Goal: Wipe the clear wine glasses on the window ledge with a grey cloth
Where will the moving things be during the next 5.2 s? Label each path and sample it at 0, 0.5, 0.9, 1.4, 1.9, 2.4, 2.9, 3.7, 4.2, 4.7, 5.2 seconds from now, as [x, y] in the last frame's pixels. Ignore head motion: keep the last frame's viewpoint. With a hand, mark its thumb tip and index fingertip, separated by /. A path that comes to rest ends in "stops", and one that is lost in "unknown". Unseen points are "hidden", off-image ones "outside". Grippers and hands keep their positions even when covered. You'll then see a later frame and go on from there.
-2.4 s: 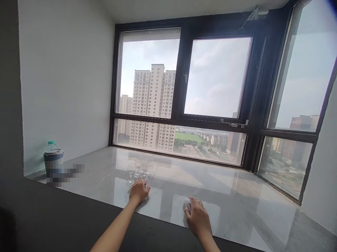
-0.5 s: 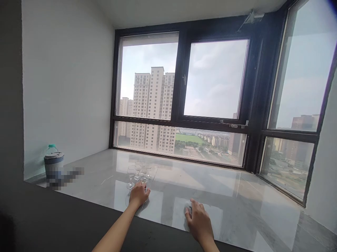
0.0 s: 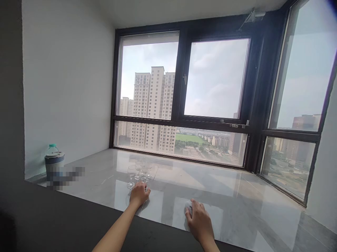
clear wine glass: [146, 182] [146, 182] [146, 181] [146, 181] [146, 181] [146, 181] [146, 181] [146, 181] [146, 182] [158, 190] [165, 193]
left hand: [148, 188]/[146, 190] [148, 188]/[146, 190] [148, 188]/[146, 189] [148, 188]/[146, 189] [148, 188]/[146, 189] [148, 187]/[146, 189] [148, 187]/[146, 189] [148, 188]/[146, 190] [149, 189]/[147, 190] [160, 201]/[159, 205] [168, 207]/[168, 206]
right hand: [189, 207]/[190, 200] [189, 208]/[190, 201] [189, 208]/[191, 201] [188, 208]/[190, 200] [189, 208]/[190, 201] [189, 208]/[190, 201] [189, 208]/[191, 201] [190, 208]/[191, 203] [190, 209]/[191, 204] [191, 208]/[192, 202] [193, 207]/[198, 200]

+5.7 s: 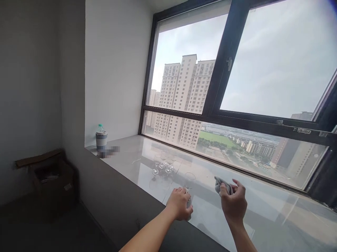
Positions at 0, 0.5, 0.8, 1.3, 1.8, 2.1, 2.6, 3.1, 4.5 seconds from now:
grey cloth: [223, 186] [188, 171] [184, 172] [187, 181] hidden hidden hidden hidden [198, 171]
clear wine glass: [189, 186] [187, 188] [186, 189] [187, 189] [187, 189] [187, 190] [187, 189] [186, 189] [183, 181]
left hand: [194, 208]/[191, 200] [196, 209]/[193, 196] [196, 209]/[193, 195] [197, 209]/[193, 196] [197, 209]/[193, 195] [197, 208]/[193, 196] [197, 208]/[193, 194] [196, 208]/[192, 197] [191, 201]/[189, 185]
right hand: [224, 183]/[233, 179] [189, 168]/[192, 161] [186, 169]/[185, 162] [182, 170]/[185, 164] [180, 168]/[184, 166] [180, 168]/[183, 167] [180, 169]/[185, 164] [180, 169]/[183, 165] [213, 168]/[212, 166]

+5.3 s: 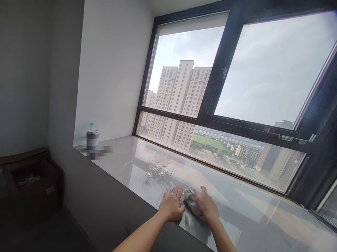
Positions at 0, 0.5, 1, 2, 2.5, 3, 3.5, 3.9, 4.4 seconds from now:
grey cloth: [191, 202] [203, 205] [203, 205] [203, 205] [203, 205] [203, 205] [190, 200] [189, 198] [188, 197]
clear wine glass: [176, 184] [174, 185] [177, 185] [219, 191] [214, 186] stops
right hand: [196, 189]/[200, 186] [164, 188]/[172, 167] [172, 182]/[177, 167] [219, 177]/[234, 184] [211, 172]/[225, 176] [211, 171]/[223, 173] [192, 194]/[202, 193] [188, 191]/[197, 190] [189, 191]/[197, 188]

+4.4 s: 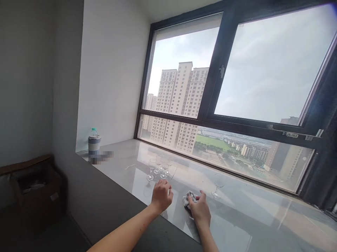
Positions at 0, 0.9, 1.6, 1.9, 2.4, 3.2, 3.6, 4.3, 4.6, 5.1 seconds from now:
grey cloth: [191, 200] [187, 196] stops
clear wine glass: [151, 172] [151, 169] [158, 174] stops
left hand: [169, 191]/[171, 190] [151, 173]/[148, 177] [159, 181]/[157, 183] [159, 182]/[157, 180] [160, 183]/[158, 183] stops
right hand: [191, 194]/[200, 190] [186, 195]/[195, 188] [187, 197]/[195, 188] [187, 197]/[194, 187] [186, 197]/[192, 187] [186, 197]/[190, 190] [186, 197]/[194, 185] stops

